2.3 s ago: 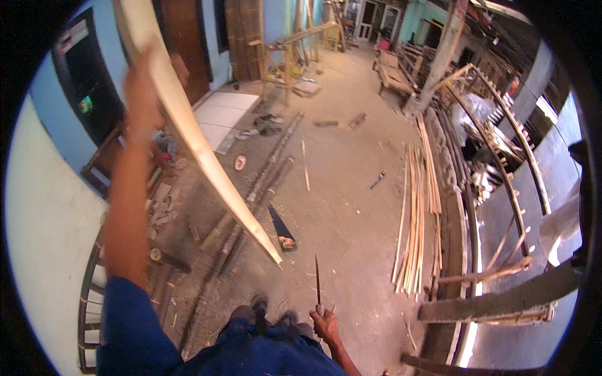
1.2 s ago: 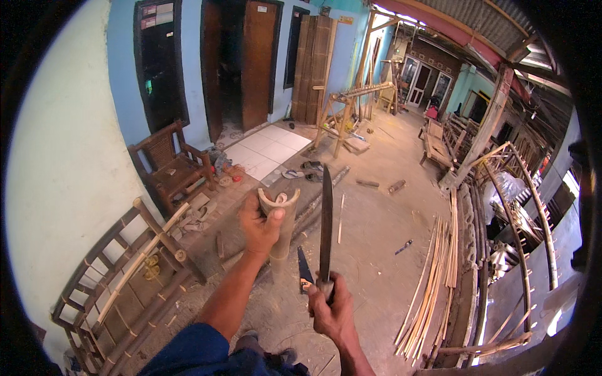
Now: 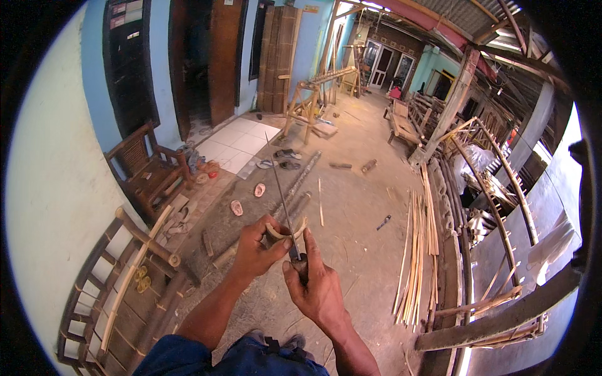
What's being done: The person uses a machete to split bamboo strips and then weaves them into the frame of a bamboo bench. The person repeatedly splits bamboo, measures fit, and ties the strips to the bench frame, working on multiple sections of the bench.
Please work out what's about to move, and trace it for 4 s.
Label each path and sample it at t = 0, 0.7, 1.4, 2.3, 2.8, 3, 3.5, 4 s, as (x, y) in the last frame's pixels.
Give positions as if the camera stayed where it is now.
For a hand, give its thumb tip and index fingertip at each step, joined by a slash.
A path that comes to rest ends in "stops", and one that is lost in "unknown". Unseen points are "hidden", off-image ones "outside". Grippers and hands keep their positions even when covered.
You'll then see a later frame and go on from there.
machete: (285, 209) (291, 186) (300, 186) (328, 185) (319, 214) (320, 215) (329, 187) (299, 191)
half-split bamboo pole: (285, 235) (283, 208) (284, 205) (306, 212) (306, 219) (307, 222) (324, 185) (299, 179)
left hand: (288, 242)/(281, 236) (285, 215)/(278, 197) (359, 137)/(356, 116) (325, 194)/(318, 185) (327, 197)/(322, 190) (332, 200)/(326, 194) (341, 163)/(334, 159) (290, 129)/(291, 128)
right hand: (290, 268)/(313, 230) (289, 238)/(311, 204) (296, 219)/(314, 197) (341, 212)/(348, 207) (315, 238)/(321, 237) (321, 240)/(324, 240) (336, 198)/(341, 193) (303, 208)/(310, 203)

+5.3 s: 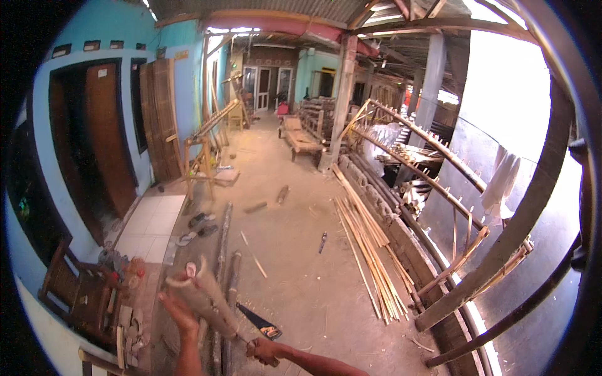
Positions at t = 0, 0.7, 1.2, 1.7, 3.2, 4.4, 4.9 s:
machete: (237, 338) (247, 324) (284, 318) (211, 257) (239, 303) (221, 243) (227, 305)
half-split bamboo pole: (207, 303) (222, 291) (183, 271) (207, 300) (227, 302) (226, 288) (207, 282)
left hand: (189, 293)/(187, 283) (219, 257)/(209, 251) (167, 241)/(165, 237) (205, 291)/(200, 286) (233, 247)/(228, 208) (225, 265)/(219, 262) (213, 271)/(208, 269)
right hand: (247, 353)/(253, 353) (257, 344)/(267, 343) (291, 351)/(298, 348) (231, 323)/(240, 285) (241, 325)/(251, 282) (247, 281)/(252, 264) (232, 324)/(240, 325)

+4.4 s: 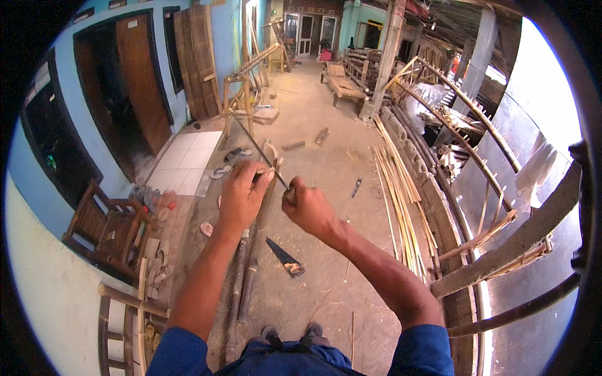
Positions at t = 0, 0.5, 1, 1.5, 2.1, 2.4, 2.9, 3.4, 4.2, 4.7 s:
machete: (265, 158) (261, 225) (278, 186) (255, 207) (281, 177) (287, 170) (285, 174) (285, 165) (272, 208) (285, 166)
half-split bamboo pole: (266, 197) (248, 190) (260, 167) (237, 175) (261, 196) (284, 212) (293, 206) (284, 199) (262, 222) (282, 188)
left hand: (269, 174)/(263, 171) (257, 177)/(251, 177) (270, 144)/(263, 148) (238, 147)/(236, 147) (255, 183)/(256, 177) (280, 203)/(283, 197) (287, 203)/(286, 199) (281, 214)/(280, 199) (323, 160)/(326, 145) (288, 191)/(280, 186)
right hand: (287, 198)/(293, 182) (263, 245)/(270, 247) (279, 210)/(284, 202) (263, 233)/(269, 234) (281, 237)/(300, 207) (285, 232)/(311, 204) (291, 235)/(318, 202) (291, 224)/(314, 191) (275, 235)/(291, 201) (303, 211)/(312, 198)

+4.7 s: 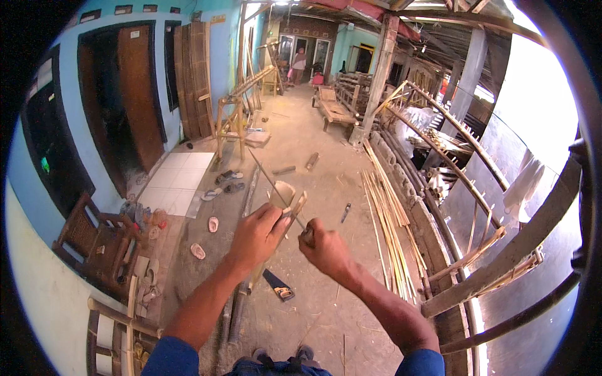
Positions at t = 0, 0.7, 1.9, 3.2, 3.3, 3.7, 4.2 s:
machete: (281, 196) (277, 247) (264, 299) (224, 298) (208, 297) (162, 297) (105, 289)
half-split bamboo pole: (279, 218) (264, 223) (219, 229) (123, 302) (126, 311) (125, 324) (132, 337)
left hand: (285, 221)/(278, 216) (283, 222)/(274, 219) (212, 199)/(213, 197) (95, 293)/(96, 286) (102, 310)/(99, 295) (124, 316)/(106, 316) (141, 339)/(122, 341)
right hand: (298, 239)/(307, 227) (283, 261)/(289, 257) (273, 327)/(282, 331) (245, 328)/(250, 322) (234, 329)/(239, 322) (195, 332)/(194, 319) (143, 334)/(143, 329)

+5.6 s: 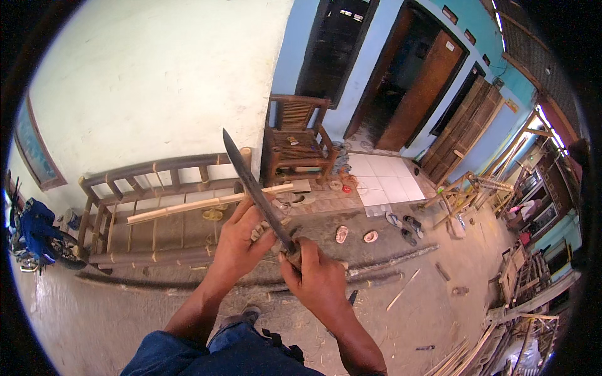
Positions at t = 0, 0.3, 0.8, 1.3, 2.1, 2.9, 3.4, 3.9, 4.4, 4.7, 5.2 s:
machete: (258, 196) (265, 191) (269, 181) (237, 166) (237, 163) (249, 204) (305, 153) (311, 171) (312, 183) (329, 188) (325, 205)
half-split bamboo pole: (271, 237) (273, 231) (267, 209) (243, 214) (243, 209) (245, 225) (289, 197) (290, 186) (318, 175) (341, 174) (344, 178)
left hand: (274, 230)/(273, 206) (278, 228)/(271, 213) (277, 215)/(243, 160) (248, 198)/(202, 145) (212, 142)/(195, 103) (290, 150)/(290, 132) (302, 178)/(301, 161) (316, 157)/(312, 148) (328, 144)/(325, 138) (361, 144)/(358, 139) (355, 156)/(354, 143)
right hand: (285, 259)/(302, 243) (286, 256)/(302, 241) (287, 239)/(301, 230) (260, 215)/(279, 212) (248, 209)/(268, 208) (254, 231)/(270, 229) (320, 200)/(327, 193) (306, 197)/(317, 197) (309, 202)/(319, 202) (332, 204)/(339, 199) (321, 213)/(328, 210)

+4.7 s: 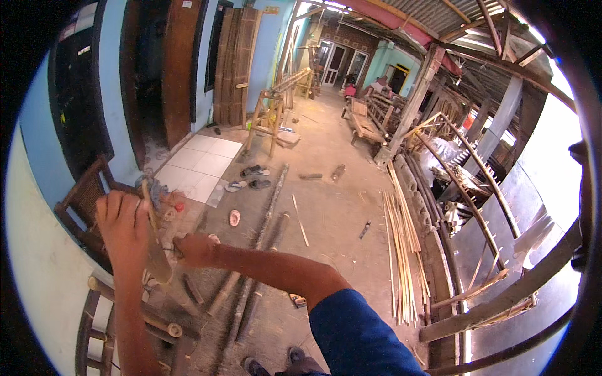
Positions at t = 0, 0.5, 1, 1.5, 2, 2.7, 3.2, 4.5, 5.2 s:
machete: (167, 249) (180, 268) (209, 292) (166, 264) (155, 289) (144, 273) (157, 271) (156, 230) (188, 237)
half-split bamboo pole: (158, 256) (164, 259) (165, 290) (184, 309) (188, 321) (183, 311) (180, 308) (182, 295) (173, 284)
left hand: (142, 207)/(136, 206) (149, 226)/(136, 214) (142, 266)/(129, 258) (168, 294)/(154, 291) (181, 309)/(166, 297) (176, 306)/(152, 288) (131, 247)/(39, 149) (170, 257)/(160, 248) (177, 222)/(168, 218)
right hand: (183, 259)/(182, 247) (185, 279)/(186, 267) (245, 312)/(250, 305) (226, 316)/(221, 297) (212, 324)/(207, 302) (204, 322)/(202, 299) (203, 308)/(209, 292) (198, 257)/(196, 240) (201, 253)/(203, 240)

